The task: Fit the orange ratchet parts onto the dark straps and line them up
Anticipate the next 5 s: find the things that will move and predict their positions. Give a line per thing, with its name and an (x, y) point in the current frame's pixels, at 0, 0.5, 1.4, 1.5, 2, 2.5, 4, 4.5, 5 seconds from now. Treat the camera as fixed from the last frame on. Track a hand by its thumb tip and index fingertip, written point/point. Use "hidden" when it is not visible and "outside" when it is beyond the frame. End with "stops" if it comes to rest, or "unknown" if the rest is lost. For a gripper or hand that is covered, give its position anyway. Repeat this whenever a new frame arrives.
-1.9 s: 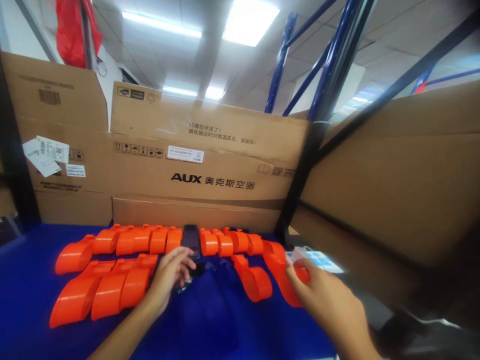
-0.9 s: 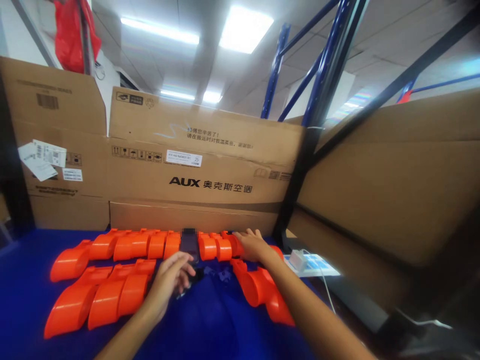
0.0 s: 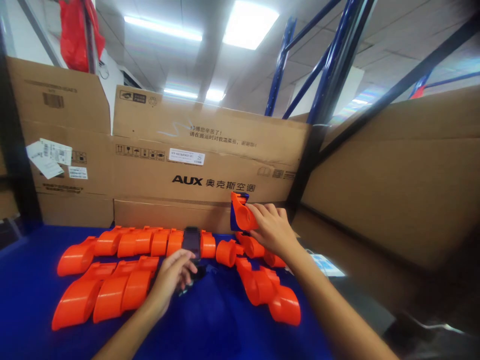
orange tape dispenser: (243, 214) (186, 281) (181, 276) (180, 275) (184, 278) (184, 285) hidden (162, 276) (179, 284)
orange tape dispenser: (227, 252) (227, 252) (226, 241) stops
small blue plastic flap: (235, 216) hidden hidden hidden (187, 255) (189, 259) hidden (176, 227) (193, 239)
black plastic blade cover: hidden (192, 234) (188, 234) (188, 234) (190, 235) (191, 235) hidden (170, 227) (185, 233)
left hand: (191, 252)/(194, 254) (180, 249)/(188, 247) (177, 246)/(196, 249) (176, 246)/(197, 249) (180, 248)/(199, 253) (186, 250)/(189, 247) unknown
right hand: (254, 227)/(247, 205) (185, 315)/(181, 258) (228, 248)/(224, 231) (229, 250)/(222, 231) (234, 253)/(222, 232) (199, 256)/(202, 262) (204, 252)/(207, 261) (201, 266)/(194, 261) (201, 260)/(197, 261)

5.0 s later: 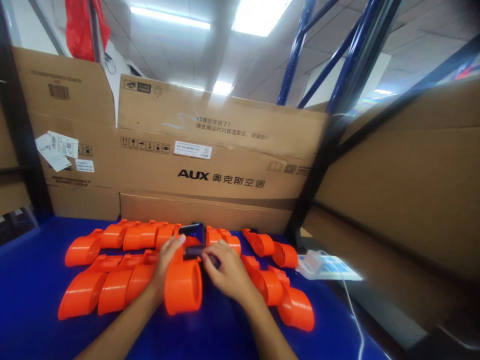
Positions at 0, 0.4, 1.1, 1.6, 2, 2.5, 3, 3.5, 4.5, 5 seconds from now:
orange tape dispenser: (183, 282) (201, 287) (197, 294) (198, 291) (197, 294) (191, 298) (195, 299) (188, 297) (191, 298) (188, 293)
small blue plastic flap: (198, 235) (204, 248) (207, 250) (208, 255) (208, 256) (205, 254) (208, 253) (227, 241) hidden hidden
black plastic blade cover: (190, 229) (199, 236) (196, 241) (192, 241) (193, 242) (196, 243) (196, 243) (192, 240) (197, 243) (218, 234)
left hand: (186, 238)/(186, 238) (200, 245)/(200, 243) (199, 245)/(198, 250) (199, 243)/(198, 244) (200, 244)/(201, 249) (193, 240)/(196, 255) (199, 245)/(200, 253) (194, 240)/(195, 249) (197, 243)/(198, 250) unknown
right hand: (206, 257)/(202, 258) (210, 248)/(209, 233) (206, 254)/(202, 242) (209, 255)/(200, 237) (210, 256)/(202, 240) (209, 255)/(205, 246) (207, 256)/(203, 251) (229, 238)/(224, 243) (212, 251)/(206, 239) (223, 239)/(221, 231)

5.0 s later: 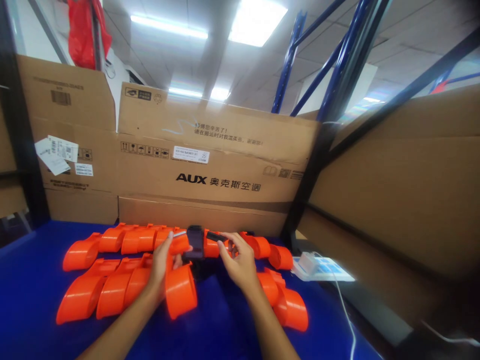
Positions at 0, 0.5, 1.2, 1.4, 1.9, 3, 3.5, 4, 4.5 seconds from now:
orange tape dispenser: (186, 296) (184, 292) (186, 295) (187, 295) (186, 296) (191, 304) (181, 295) (181, 292) (193, 269)
black plastic blade cover: (215, 237) (220, 255) (204, 266) (204, 266) (205, 267) hidden hidden hidden hidden
small metal blade: hidden (185, 236) (189, 239) (190, 239) (190, 240) (197, 247) (223, 243) (205, 263) hidden
right hand: (221, 242)/(219, 234) (216, 257)/(213, 256) (210, 265)/(206, 269) (208, 266)/(206, 270) (210, 259)/(210, 265) (207, 248)/(206, 250) (229, 240)/(228, 245) (209, 259)/(209, 262) (197, 289)/(198, 249)

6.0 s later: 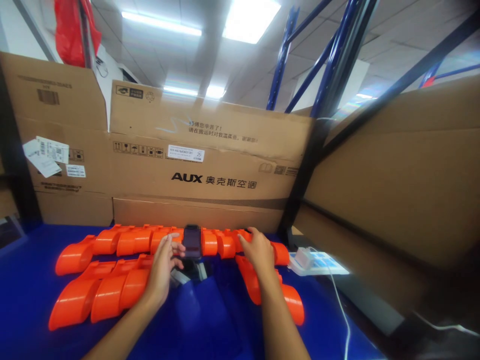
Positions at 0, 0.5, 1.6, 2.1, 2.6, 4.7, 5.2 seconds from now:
orange tape dispenser: hidden (257, 242) (251, 220) (199, 248) (181, 288) hidden hidden
small blue plastic flap: hidden hidden (237, 213) (187, 231) (194, 243) hidden hidden
black plastic blade cover: hidden hidden (255, 195) (182, 218) (192, 234) hidden hidden
left hand: (170, 236)/(179, 238) (174, 238)/(180, 239) (182, 241)/(185, 242) (180, 238)/(182, 230) (181, 244)/(178, 237) unknown
right hand: (244, 233)/(249, 227) (256, 240)/(258, 233) (248, 233)/(259, 244) (200, 271)/(214, 267) (206, 249)/(204, 249) (210, 247)/(214, 255) (212, 275)/(201, 273)

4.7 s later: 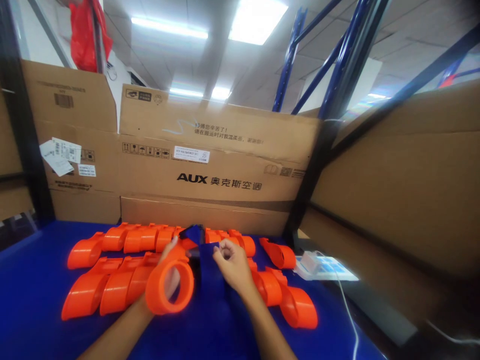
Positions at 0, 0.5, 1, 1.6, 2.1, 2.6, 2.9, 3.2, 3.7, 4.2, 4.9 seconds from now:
orange tape dispenser: hidden hidden (181, 291) (198, 301) (198, 304) (195, 295) (197, 297) (195, 300) (195, 300) (192, 304) (189, 300)
small blue plastic flap: hidden hidden (198, 242) (204, 252) (206, 252) (208, 259) (209, 260) (208, 260) (211, 261) (212, 260) hidden
black plastic blade cover: hidden hidden (193, 236) (195, 245) (195, 247) (190, 244) stops
right hand: (214, 247)/(218, 256) (215, 275)/(205, 272) (212, 262)/(208, 261) (206, 257)/(204, 242) (206, 257)/(200, 245) (208, 259)/(199, 240) (209, 258)/(200, 242) (209, 260)/(199, 245) (207, 259)/(201, 244) (209, 255)/(205, 256) (228, 252)/(224, 253)

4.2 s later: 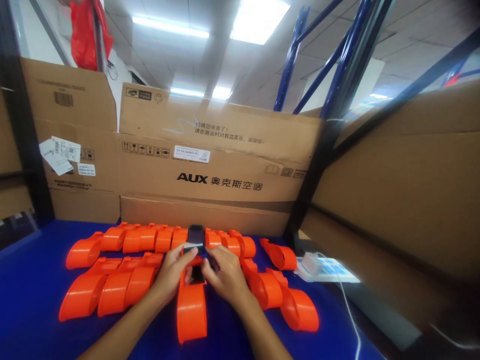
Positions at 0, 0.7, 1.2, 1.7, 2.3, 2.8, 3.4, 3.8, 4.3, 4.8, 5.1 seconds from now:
orange tape dispenser: (191, 306) (188, 302) (190, 306) (184, 298) (183, 298) (188, 307) (192, 302) (188, 298) (175, 278) (181, 282) (192, 267)
black plastic blade cover: (193, 246) (191, 246) (194, 249) (209, 246) (213, 262) hidden hidden hidden hidden hidden hidden
small metal blade: hidden hidden hidden (194, 242) (193, 241) (197, 248) (204, 246) (206, 244) (213, 244) (200, 273) hidden
left hand: (196, 248)/(198, 252) (196, 247)/(197, 248) (199, 249)/(202, 252) (191, 241)/(196, 250) (189, 240)/(197, 253) (198, 248)/(201, 247) (203, 257)/(202, 246) (200, 253)/(199, 241) (177, 235)/(174, 226) (183, 238)/(179, 230) (176, 234)/(170, 229)
right hand: (209, 256)/(205, 257) (228, 253)/(224, 254) (206, 258)/(200, 245) (216, 251)/(212, 242) (214, 256)/(216, 265) (209, 254)/(204, 246) (212, 247)/(209, 248) (214, 245)/(213, 248) (220, 244)/(220, 250) (210, 251)/(208, 257) (201, 281)/(200, 250)

